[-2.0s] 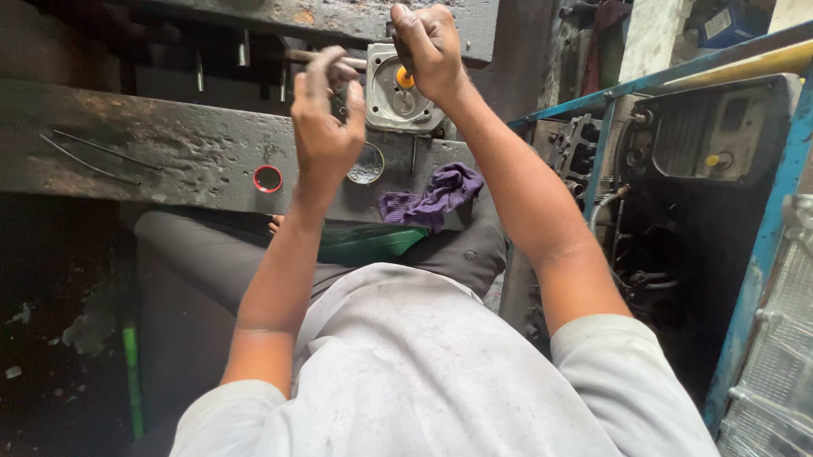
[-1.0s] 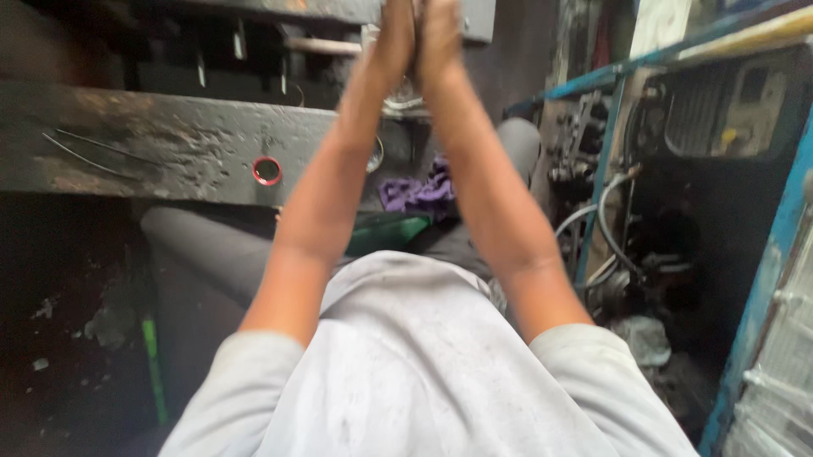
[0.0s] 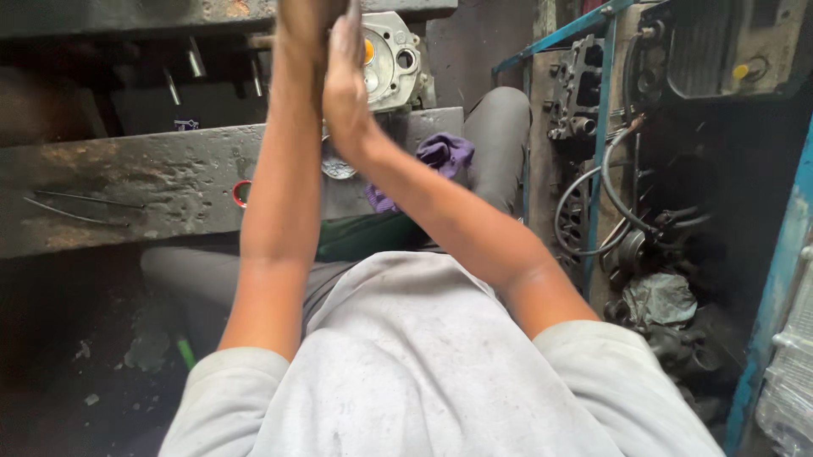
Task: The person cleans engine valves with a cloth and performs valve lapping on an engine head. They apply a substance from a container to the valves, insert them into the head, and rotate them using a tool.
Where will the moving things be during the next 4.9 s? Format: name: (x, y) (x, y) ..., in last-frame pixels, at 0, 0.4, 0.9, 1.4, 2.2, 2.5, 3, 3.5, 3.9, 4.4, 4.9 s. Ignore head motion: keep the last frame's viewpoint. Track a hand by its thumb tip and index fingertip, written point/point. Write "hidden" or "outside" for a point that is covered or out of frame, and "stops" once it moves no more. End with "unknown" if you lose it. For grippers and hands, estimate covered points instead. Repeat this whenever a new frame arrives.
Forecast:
wooden lapping stick with orange suction cup: (353, 36) (359, 42) (356, 52) (355, 57) (357, 38) (394, 14) (490, 44) (466, 83) (463, 92) (456, 95) (462, 98)
purple cloth: (432, 163) (432, 163) (432, 163) (432, 163) (432, 163) (406, 191) (423, 193) (397, 195) (408, 197) (402, 191) (401, 192)
metal engine valve: hidden hidden hidden hidden (337, 63) (345, 49) (399, 129) (411, 189) (409, 179) stops
left hand: outside (315, 10)/outside (328, 26)/(337, 20) (276, 191)/(256, 146) (236, 231)/(235, 219) (382, 214)/(371, 200) (395, 219)/(390, 206) (385, 187)/(389, 202) (404, 199)/(399, 195) stops
right hand: (329, 38)/(334, 57) (332, 50)/(337, 61) (324, 73)/(327, 75) (374, 55)/(373, 49) (352, 32)/(352, 23) (406, 2)/outside (487, 43)/(477, 47) (456, 92)/(450, 99) (445, 103)/(445, 109) stops

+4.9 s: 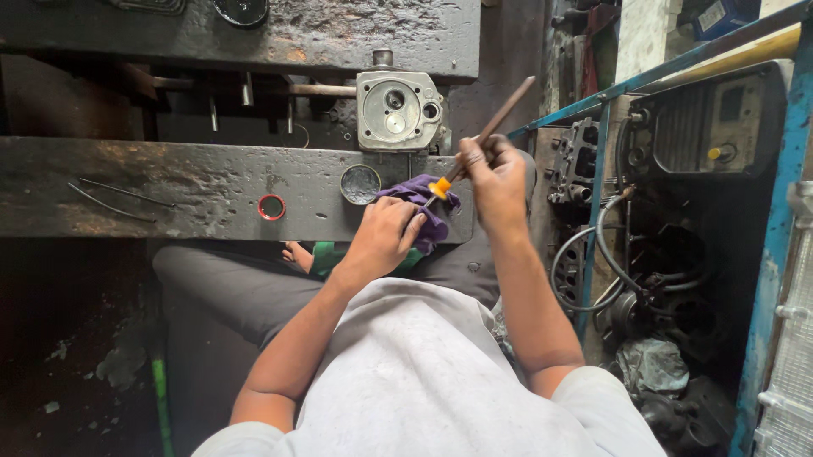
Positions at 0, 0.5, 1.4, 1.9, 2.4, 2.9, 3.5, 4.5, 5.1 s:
wooden lapping stick with orange suction cup: (484, 136) (486, 136) (548, 74) (447, 69) (436, 64) (398, 92) (398, 74) (405, 86) (402, 92)
metal engine valve: (428, 203) (429, 202) (445, 118) (398, 97) (395, 98) hidden hidden hidden hidden
left hand: (423, 220)/(418, 216) (423, 219)/(419, 214) (412, 213)/(410, 209) (421, 233)/(414, 228) (426, 234)/(411, 187) (427, 229)/(435, 203) (429, 237)/(435, 213) (428, 240)/(430, 221) (429, 238)/(431, 222)
right hand: (466, 142)/(466, 145) (467, 145)/(466, 147) (508, 82)/(505, 78) (429, 75)/(434, 66) (419, 70)/(424, 59) (392, 102)/(395, 80) (401, 60)/(392, 53) (392, 78)/(410, 71) (391, 83)/(405, 75)

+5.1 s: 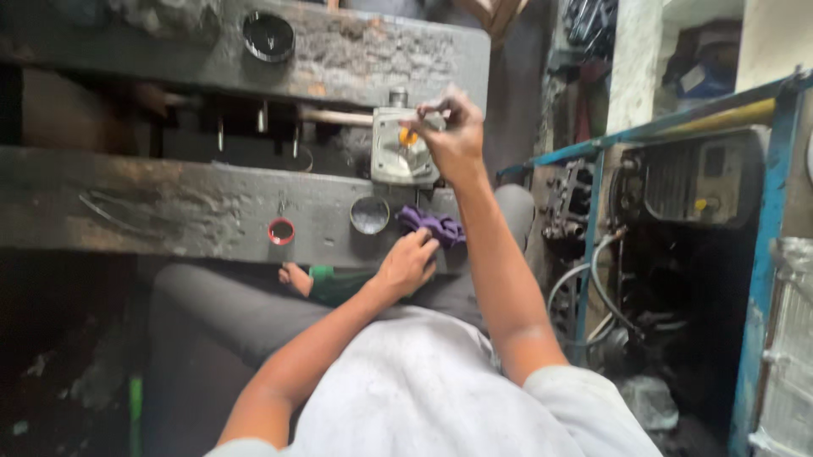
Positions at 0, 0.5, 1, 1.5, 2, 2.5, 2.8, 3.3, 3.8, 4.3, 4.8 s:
left hand: (434, 262)/(436, 247) (435, 262)/(436, 247) (435, 261)/(438, 244) (432, 252)/(434, 245) (430, 253)/(432, 231) (429, 244)/(428, 239) (432, 247)/(427, 237) (434, 250)/(428, 238) (434, 246)/(428, 235) stops
right hand: (408, 117)/(421, 110) (422, 111)/(411, 105) (421, 110)/(414, 103) (393, 122)/(415, 97) (413, 121)/(405, 104) (407, 114)/(405, 110) (409, 122)/(401, 112) (416, 114)/(408, 117) (396, 125)/(416, 101) stops

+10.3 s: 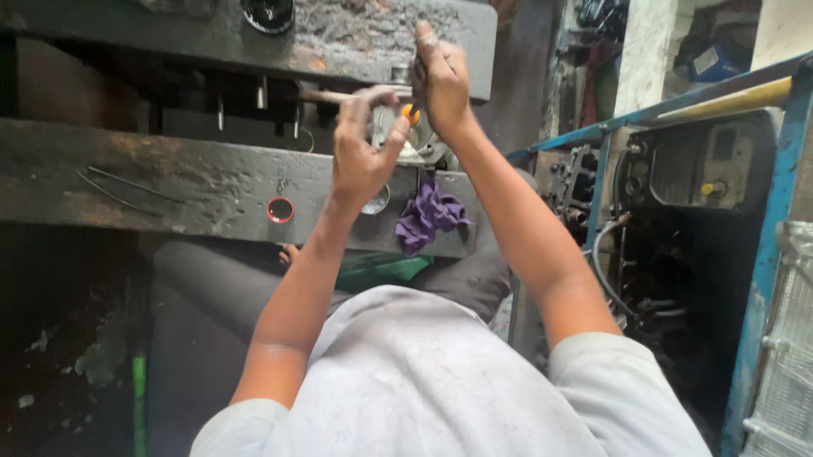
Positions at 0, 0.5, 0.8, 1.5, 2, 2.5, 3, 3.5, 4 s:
wooden lapping stick with orange suction cup: (417, 96) (426, 103) (427, 78) (417, 90) (406, 97) (409, 85) (416, 87) (407, 81) (412, 93)
left hand: (402, 124)/(390, 99) (447, 115)/(430, 56) (425, 76)/(428, 28) (405, 37)/outside (394, 14)/outside outside (406, 24)/outside (296, 126)/(308, 100) (281, 114)/(304, 93)
right hand: (435, 23)/(429, 63) (476, 1)/outside (454, 22)/(447, 4) (451, 52)/(461, 29) (431, 85)/(426, 64) (438, 63)/(437, 40) (427, 71)/(431, 58) (415, 27)/(408, 66) (418, 20)/(420, 63)

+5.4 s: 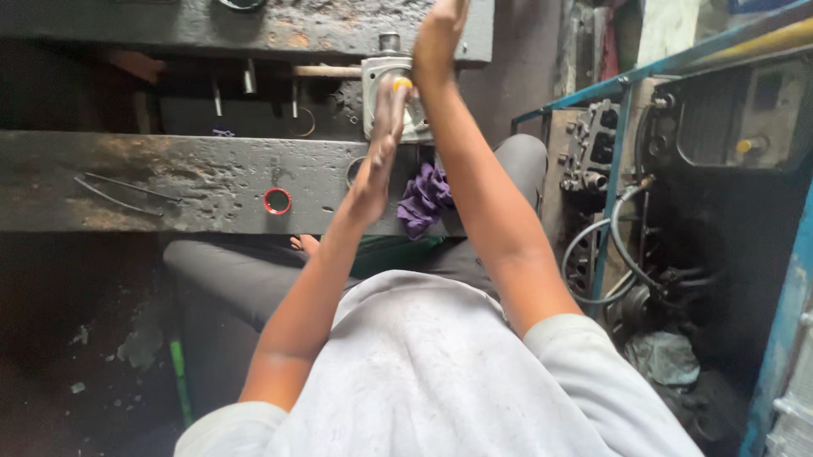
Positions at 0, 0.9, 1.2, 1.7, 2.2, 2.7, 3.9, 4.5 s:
wooden lapping stick with orange suction cup: (413, 74) (406, 102) (396, 87) (399, 84) (397, 80) (406, 78) (399, 71) (402, 71)
left hand: (378, 149)/(376, 85) (141, 286)/(154, 268) (144, 282)/(155, 264) (153, 270)/(160, 257) (158, 258)/(163, 248) (154, 253)/(161, 242) (158, 262)/(163, 251) (159, 252)/(164, 241)
right hand: outside (399, 85)/(412, 78) (397, 70)/(391, 67) (382, 91)/(405, 54) (407, 78)/(399, 71) (408, 55)/(406, 53) (378, 80)/(412, 61) (414, 55)/(408, 49)

